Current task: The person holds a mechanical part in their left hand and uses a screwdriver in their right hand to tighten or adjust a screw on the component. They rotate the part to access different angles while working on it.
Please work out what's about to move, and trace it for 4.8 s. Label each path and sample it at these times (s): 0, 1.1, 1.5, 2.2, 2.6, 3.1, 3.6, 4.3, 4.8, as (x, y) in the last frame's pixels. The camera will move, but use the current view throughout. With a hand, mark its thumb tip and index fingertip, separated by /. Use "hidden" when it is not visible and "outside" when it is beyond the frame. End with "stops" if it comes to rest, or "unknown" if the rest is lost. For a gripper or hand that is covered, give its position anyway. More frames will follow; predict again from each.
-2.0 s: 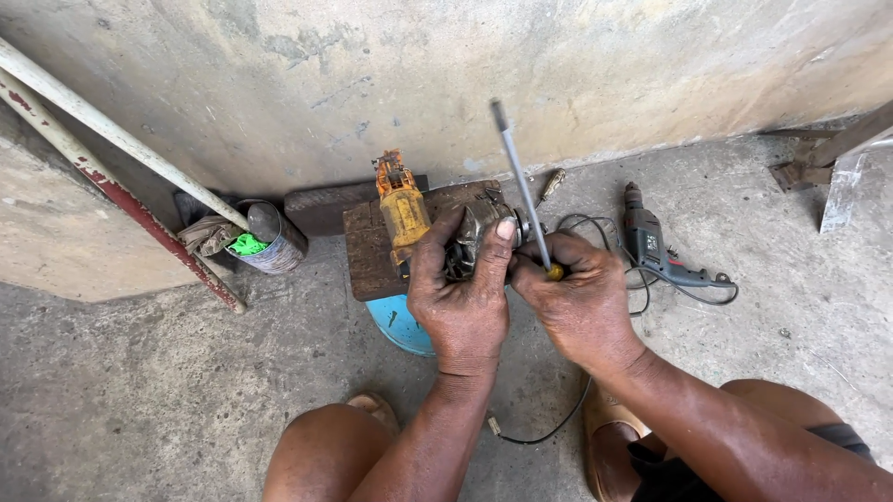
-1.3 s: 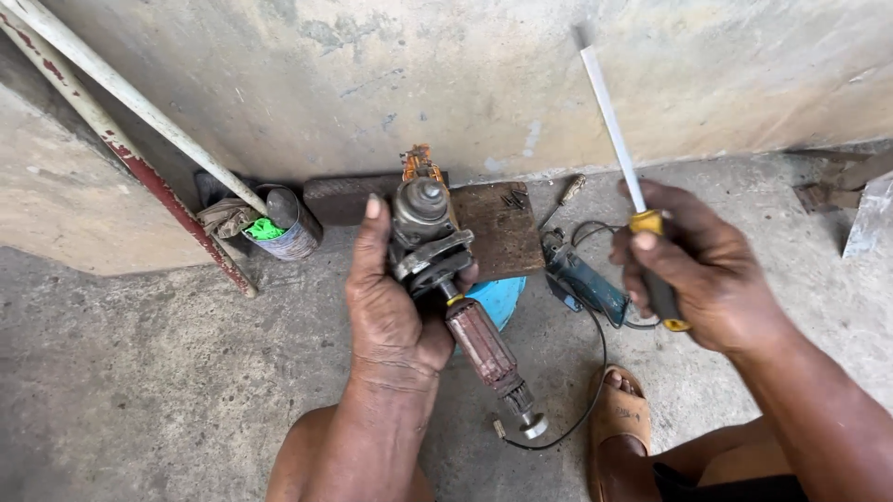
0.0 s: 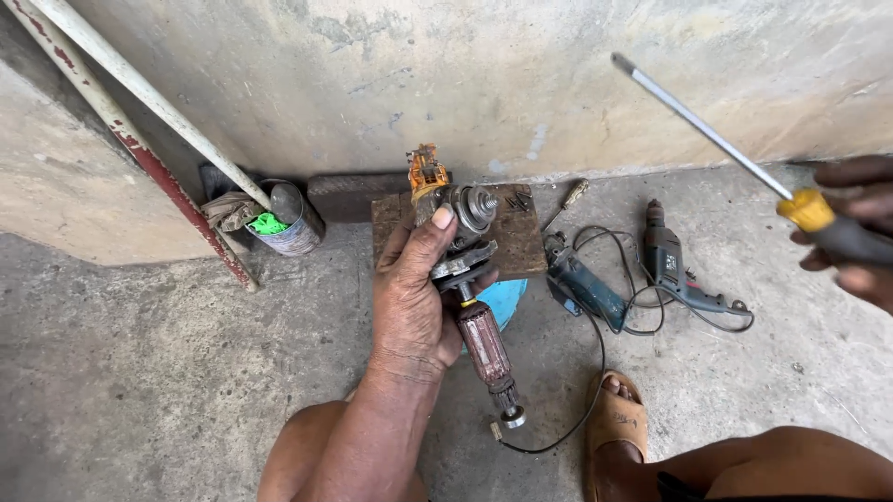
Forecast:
metal grinder gear head with armature: (465, 289) (469, 292) (466, 279) (462, 272) (463, 272) (460, 271) (462, 271) (463, 277) (502, 287)
long screwdriver with yellow and black handle: (781, 191) (688, 268) (693, 271) (650, 277) (638, 273) (638, 277) (636, 269) (637, 257) (636, 219)
left hand: (445, 217)/(443, 206) (464, 224)/(456, 204) (477, 230)/(442, 192) (485, 229)/(450, 189) (485, 228)/(450, 190) (477, 229)/(445, 189) (479, 229)/(444, 189) (477, 225)/(449, 193) (495, 218)/(469, 216)
right hand: (841, 277)/(843, 206) (808, 286)/(794, 257) (792, 271)/(775, 253) (694, 311)/(717, 269) (686, 302)/(684, 265) (678, 316)/(689, 270) (671, 308)/(685, 249) (689, 255)/(708, 242) (606, 267)/(604, 267)

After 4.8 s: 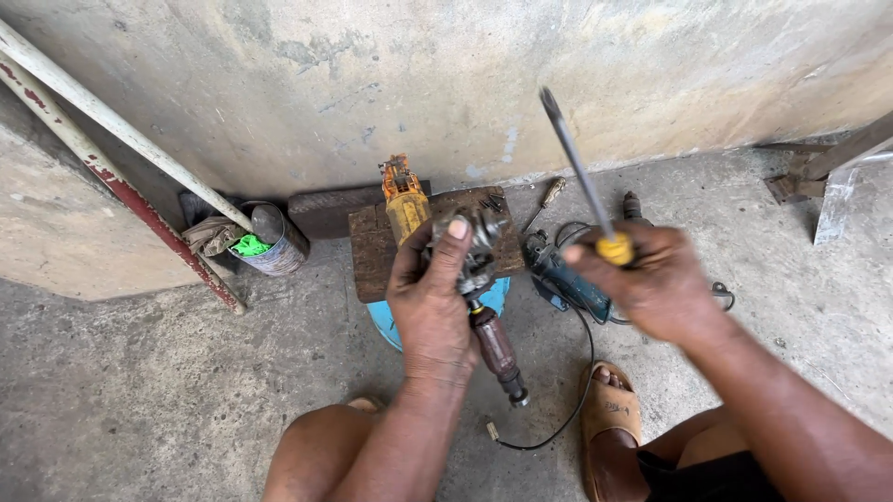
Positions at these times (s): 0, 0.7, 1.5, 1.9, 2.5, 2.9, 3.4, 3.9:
metal grinder gear head with armature: (474, 287) (502, 279) (493, 274) (468, 284) (489, 296) stops
long screwdriver with yellow and black handle: (597, 212) (542, 198) (548, 196) (646, 155) (733, 196) (708, 213) (705, 215) (695, 236)
left hand: (460, 222)/(439, 222) (485, 234)/(456, 217) (470, 211)/(445, 204) (408, 204)/(441, 213) (437, 213)/(470, 220) (441, 215)/(475, 220) (442, 215)/(477, 218) (443, 217)/(472, 225)
right hand: (574, 260)/(572, 260) (511, 258)/(519, 263) (512, 241)/(519, 249) (683, 214)/(687, 156) (806, 195)/(826, 236) (834, 196)/(818, 265) (816, 204)/(812, 270) (872, 229)/(820, 185)

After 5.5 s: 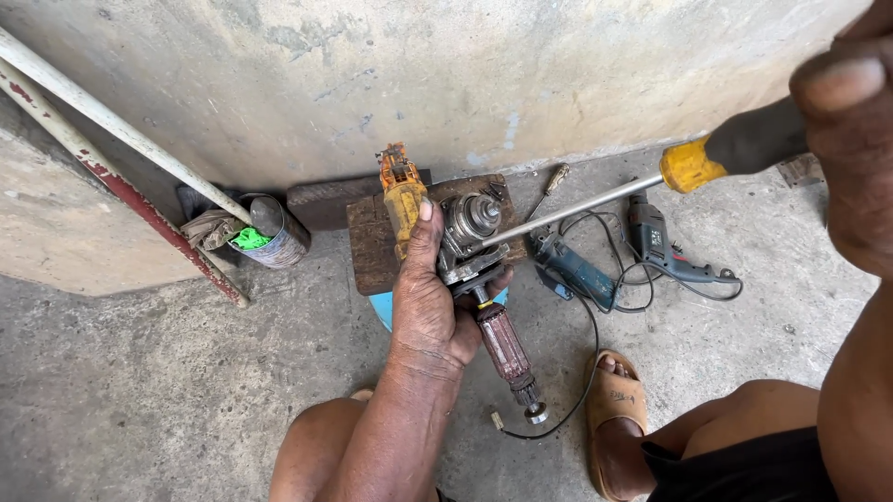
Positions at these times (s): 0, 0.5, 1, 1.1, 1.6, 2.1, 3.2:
long screwdriver with yellow and black handle: (663, 177) (660, 178) (660, 164) (669, 163) stops
right hand: (842, 65)/(816, 90) (819, 81)/(780, 117) (807, 96)/(797, 49) (795, 124)/(776, 48) (800, 112)/(754, 73) (824, 112)/(780, 57) (826, 116)/outside

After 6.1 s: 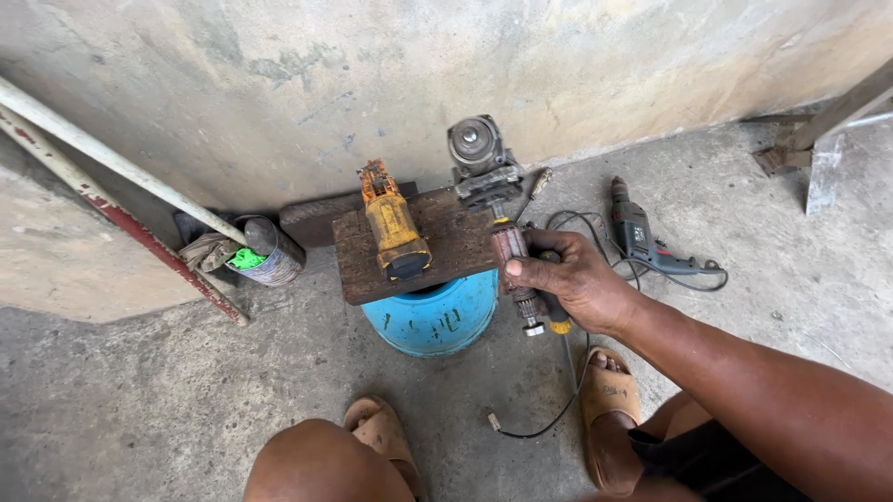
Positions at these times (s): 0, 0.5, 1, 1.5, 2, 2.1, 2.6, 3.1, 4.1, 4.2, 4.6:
metal grinder gear head with armature: (500, 218) (504, 225) (501, 233) (498, 237) (497, 240) (496, 241) (501, 234) (499, 234) (508, 215) stops
long screwdriver with yellow and black handle: (561, 328) (558, 346) (543, 296) (540, 297) (537, 295) (538, 295) (540, 291) (539, 292) (550, 275) stops
right hand: (507, 260)/(500, 258) (499, 277)/(507, 279) (497, 289)/(512, 278) (496, 287)/(510, 273) (495, 287)/(508, 276) (494, 287)/(509, 276) (497, 284)/(513, 275) (497, 284)/(511, 275) (504, 266)/(519, 260) stops

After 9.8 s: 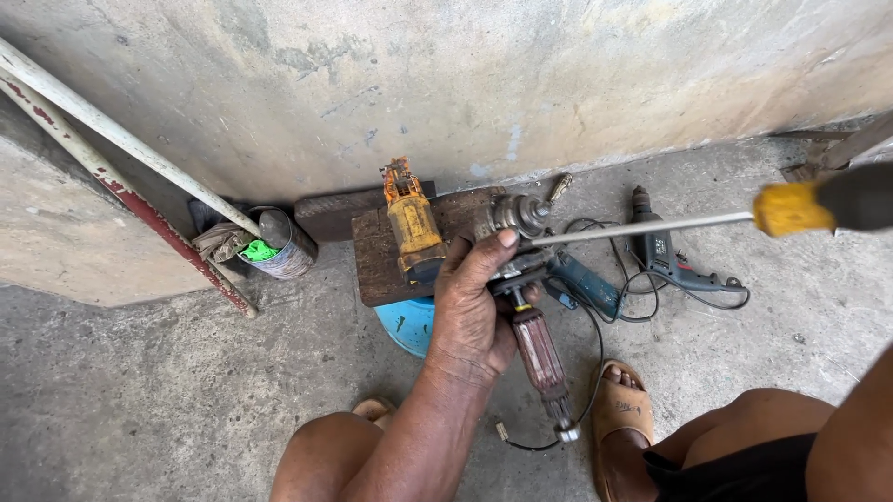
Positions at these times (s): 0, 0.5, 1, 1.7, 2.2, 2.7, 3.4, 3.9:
metal grinder gear head with armature: (519, 297) (481, 280) (480, 280) (481, 279) (481, 278) (485, 277) (509, 293) (521, 310)
long screwdriver with yellow and black handle: hidden hidden (690, 170) (682, 161) (689, 154) (691, 138) hidden hidden
left hand: (517, 242)/(500, 235) (476, 221)/(463, 209) (468, 220)/(450, 227) (465, 219)/(463, 214) (463, 218)/(461, 216) (463, 216)/(465, 214) (465, 208)/(496, 216) (492, 221)/(513, 235)

